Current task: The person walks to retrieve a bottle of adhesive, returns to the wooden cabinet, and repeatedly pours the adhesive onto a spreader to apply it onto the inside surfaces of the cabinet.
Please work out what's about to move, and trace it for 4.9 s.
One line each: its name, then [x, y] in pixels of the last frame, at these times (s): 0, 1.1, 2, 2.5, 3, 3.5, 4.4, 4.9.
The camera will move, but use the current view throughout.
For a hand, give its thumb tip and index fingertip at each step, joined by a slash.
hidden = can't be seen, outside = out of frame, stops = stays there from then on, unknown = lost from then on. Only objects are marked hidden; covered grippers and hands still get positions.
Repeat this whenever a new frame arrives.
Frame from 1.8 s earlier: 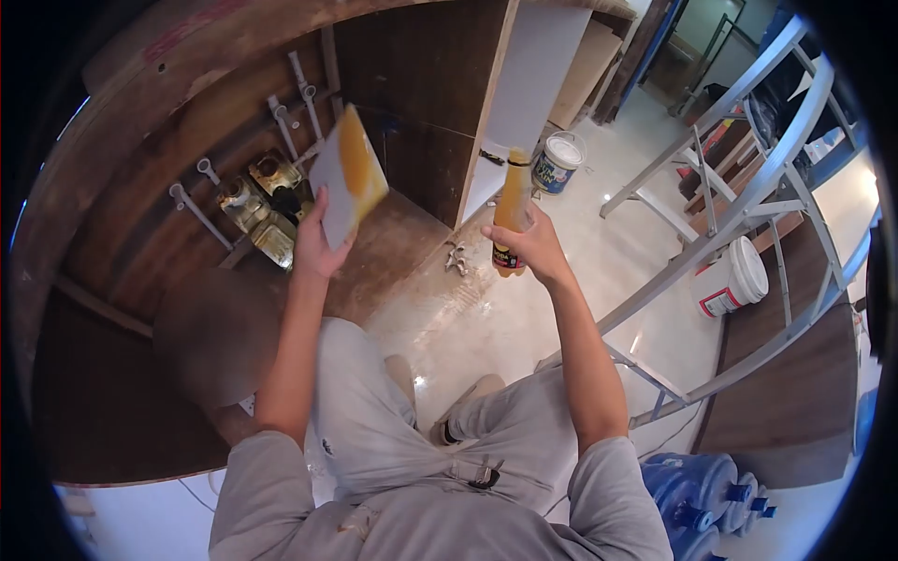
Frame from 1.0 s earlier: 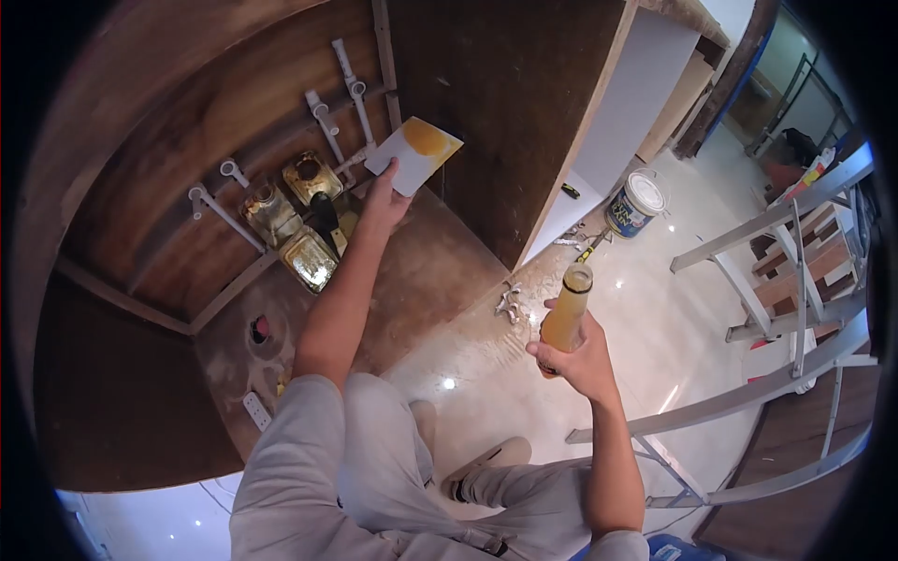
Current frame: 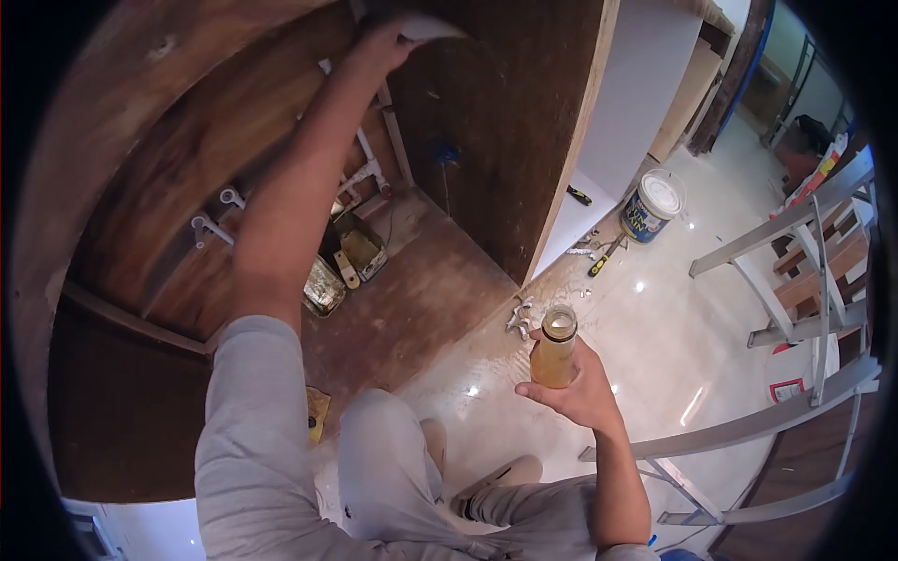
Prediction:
white plastic spreader: [425, 28] [465, 21] [444, 27] [379, 1] hidden hidden [490, 95] [551, 90]
plastic bottle of yellow adhesive: [553, 352] [569, 369] [554, 362] [557, 367] [566, 373] [527, 362] [548, 373] [566, 381]
left hand: [409, 2]/[415, 4] [446, 7]/outside [422, 15]/[418, 13] outside [447, 9]/[435, 2] [390, 57]/[395, 41] [452, 128]/[481, 91] [521, 114]/[547, 93]
right hand: [521, 388]/[539, 342] [536, 409]/[554, 358] [526, 395]/[542, 350] [530, 394]/[546, 353] [539, 401]/[555, 359] [500, 393]/[516, 349] [523, 406]/[540, 358] [546, 407]/[562, 360]

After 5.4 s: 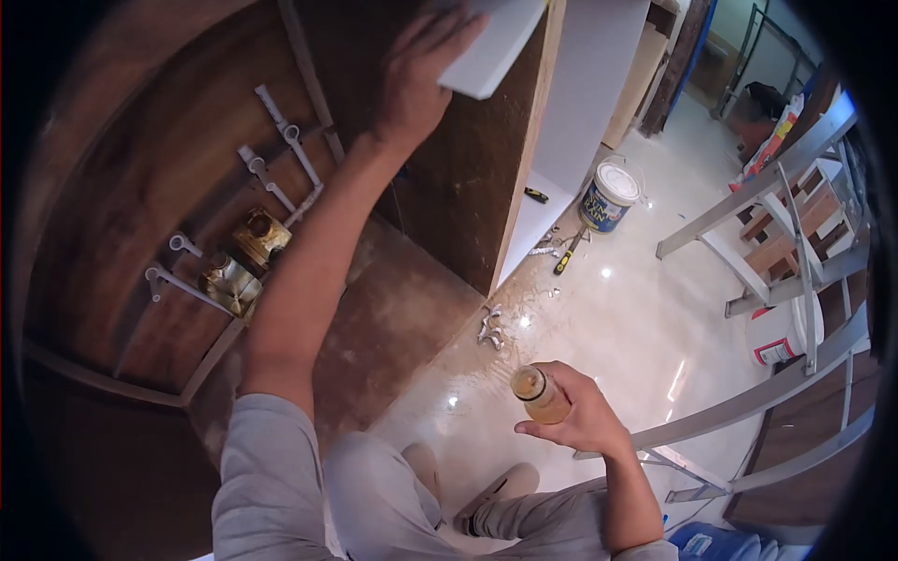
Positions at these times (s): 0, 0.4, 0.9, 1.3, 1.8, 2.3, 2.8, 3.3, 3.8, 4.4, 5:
white plastic spreader: [494, 39] [454, 244] [449, 132] [516, 43] [450, 78] [469, 205] [449, 285] [442, 176] [403, 185] [452, 148] [430, 332]
plastic bottle of yellow adhesive: [542, 396] [547, 399] [538, 397] [562, 401] [541, 391] [553, 394] [553, 390] [559, 402] [562, 399] [554, 404] [575, 387]
left hand: [452, 65]/[489, 26] [435, 262]/[458, 242] [421, 167]/[443, 125] [493, 77]/[528, 42] [398, 115]/[438, 65] [440, 223]/[472, 202] [443, 278]/[442, 273] [438, 164]/[428, 155] [387, 182]/[384, 173] [452, 133]/[444, 128] [415, 325]/[417, 307]
right hand: [523, 428]/[532, 374] [525, 432]/[535, 377] [516, 434]/[528, 381] [541, 434]/[550, 380] [514, 433]/[524, 371] [524, 428]/[538, 375] [529, 425]/[539, 370] [538, 442]/[550, 381] [541, 439]/[551, 383] [541, 443]/[553, 384] [561, 415]/[579, 365]

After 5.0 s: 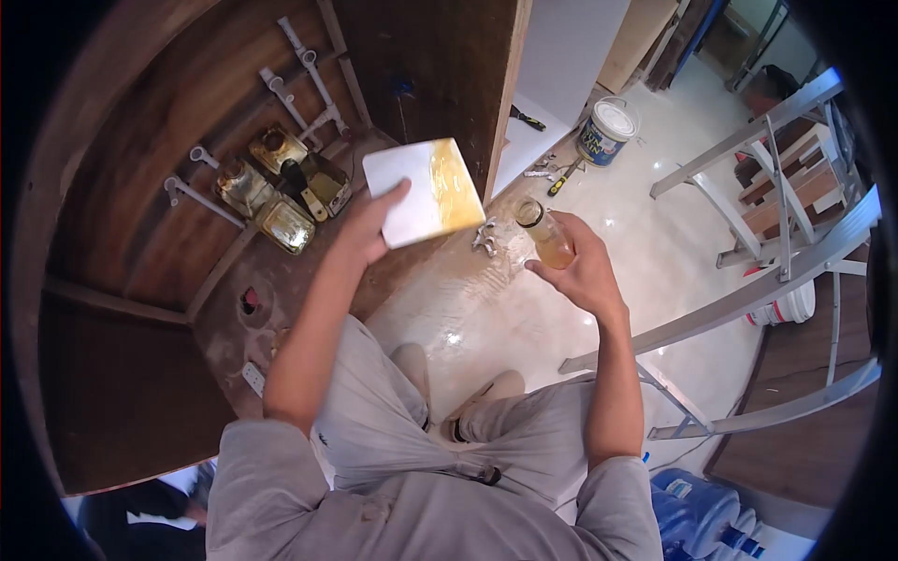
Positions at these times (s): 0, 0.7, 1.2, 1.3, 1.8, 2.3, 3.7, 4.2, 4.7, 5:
white plastic spreader: [424, 191] [441, 248] [443, 254] [442, 252] [442, 255] hidden [439, 255] [431, 237] [421, 216] [417, 220]
plastic bottle of yellow adhesive: [547, 237] [571, 237] [559, 226] [557, 227] [562, 223] [552, 231] [561, 207] [554, 234] [548, 254] [541, 241]
left hand: [411, 180]/[414, 173] [422, 228]/[442, 229] [427, 233]/[445, 233] stops
right hand: [535, 264]/[550, 217] [587, 221]/[562, 196] [583, 213]/[549, 185] [583, 215]/[549, 187] [577, 209]/[549, 183] [564, 216]/[538, 191] [577, 201]/[547, 172] [573, 247]/[553, 196] [567, 262]/[551, 217] [546, 272]/[552, 218]

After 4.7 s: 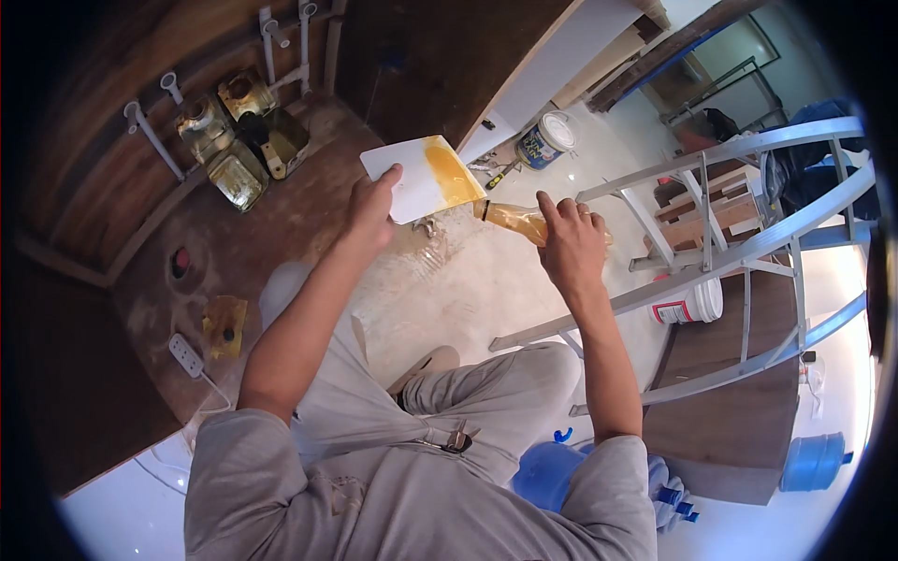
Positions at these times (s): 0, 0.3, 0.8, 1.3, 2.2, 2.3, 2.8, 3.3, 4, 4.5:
white plastic spreader: [422, 178] [416, 182] [360, 119] [344, 117] [412, 112] [391, 123] [390, 106] [373, 147] [441, 8] [396, 171]
plastic bottle of yellow adhesive: [536, 226] [530, 215] [542, 192] [500, 182] [505, 193] [506, 193] [512, 200] [510, 202] [519, 204] [549, 202]
left hand: [401, 167]/[407, 165] [398, 171]/[404, 172] [316, 127]/[332, 121] [329, 113]/[333, 114] [412, 118]/[407, 114] [388, 127]/[384, 122] [393, 99]/[388, 92] [373, 139]/[368, 134] outside [394, 167]/[387, 160]
right hand: [549, 235]/[546, 196] [531, 241]/[543, 198] [533, 219]/[550, 184] [481, 199]/[488, 180] [492, 217]/[495, 192] [492, 216]/[495, 190] [500, 222]/[502, 194] [499, 224]/[500, 197] [508, 232]/[506, 203] [530, 223]/[531, 195]

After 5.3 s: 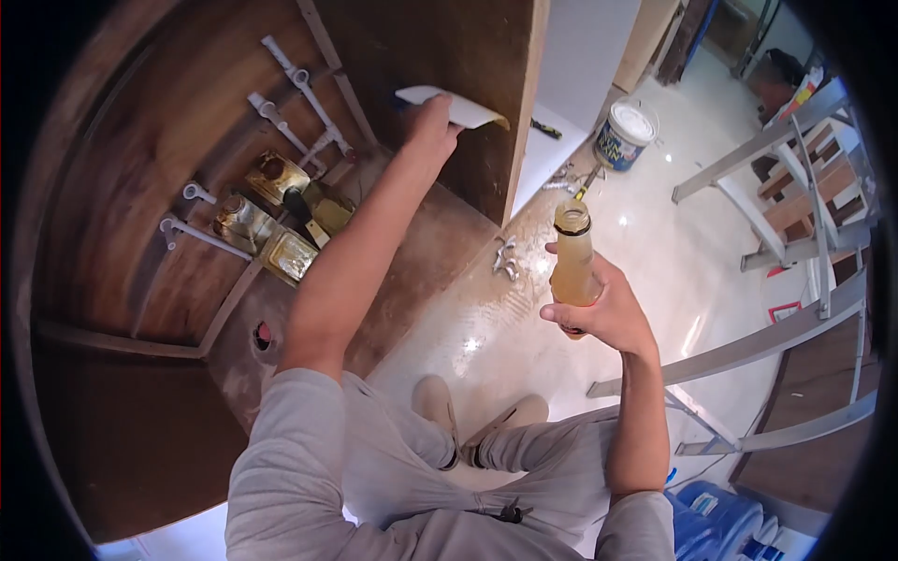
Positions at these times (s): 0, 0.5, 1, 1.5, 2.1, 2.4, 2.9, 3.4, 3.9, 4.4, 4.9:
white plastic spreader: [453, 108] [419, 119] [443, 27] outside [468, 115] outside [443, 169] [359, 69] [357, 148] [428, 310] [446, 325]
plastic bottle of yellow adhesive: [572, 271] [562, 266] [580, 268] [571, 271] [579, 273] [569, 274] [568, 272] [572, 270] [534, 242] [571, 287] [577, 320]
left hand: [452, 95]/[438, 88] [409, 114]/[402, 104] [443, 9]/[430, 4] [384, 7]/outside [439, 139]/[472, 109] [392, 13]/[396, 2] [416, 179]/[430, 155] [362, 64]/[352, 67] [347, 152]/[349, 146] [399, 290]/[415, 285] [423, 308]/[440, 300]
right hand: [546, 313]/[553, 262] [535, 307]/[545, 252] [555, 308]/[564, 265] [547, 308]/[555, 265] [556, 312]/[561, 267] [545, 314]/[550, 271] [545, 309]/[553, 269] [550, 307]/[559, 268] [520, 285]/[535, 233] [586, 277]/[568, 256] [586, 311]/[566, 288]

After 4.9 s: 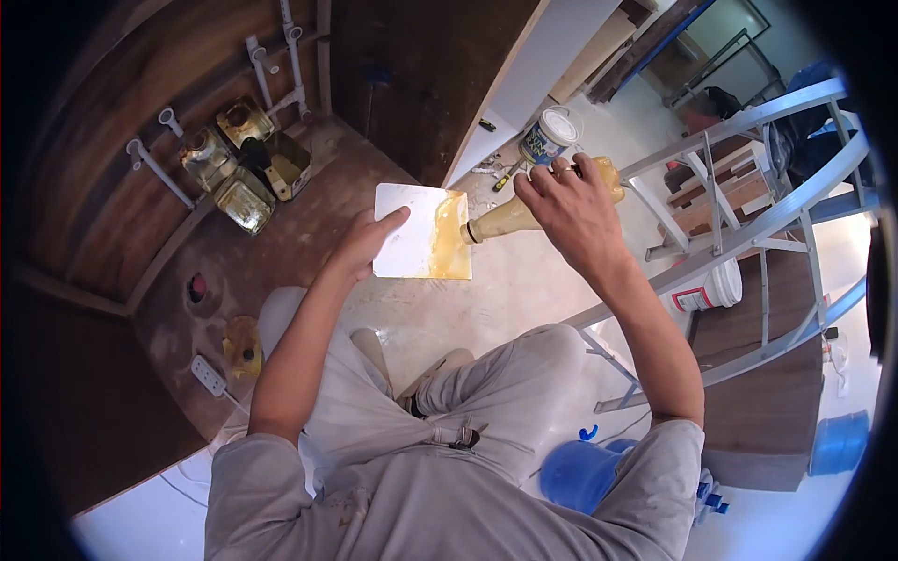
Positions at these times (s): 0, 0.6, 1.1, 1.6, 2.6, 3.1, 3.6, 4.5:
white plastic spreader: [422, 231] [419, 236] [418, 234] [415, 230] [412, 232] [410, 236] [414, 243] [355, 64]
plastic bottle of yellow adhesive: [540, 203] [537, 187] [535, 183] [532, 178] [522, 170] [532, 172] [527, 165] [473, 136]
left hand: [409, 213]/[417, 214] [407, 217]/[417, 219] [405, 216]/[414, 216] [402, 211]/[411, 209] [400, 215]/[410, 212] [398, 216]/[409, 216] [406, 236]/[406, 234] [336, 55]/[333, 57]
right hand: [546, 198]/[534, 181] [534, 182]/[523, 168] [532, 177]/[520, 162] [526, 171]/[517, 160] [516, 162]/[506, 153] [535, 158]/[522, 146] [518, 163]/[508, 141] [455, 160]/[466, 143]

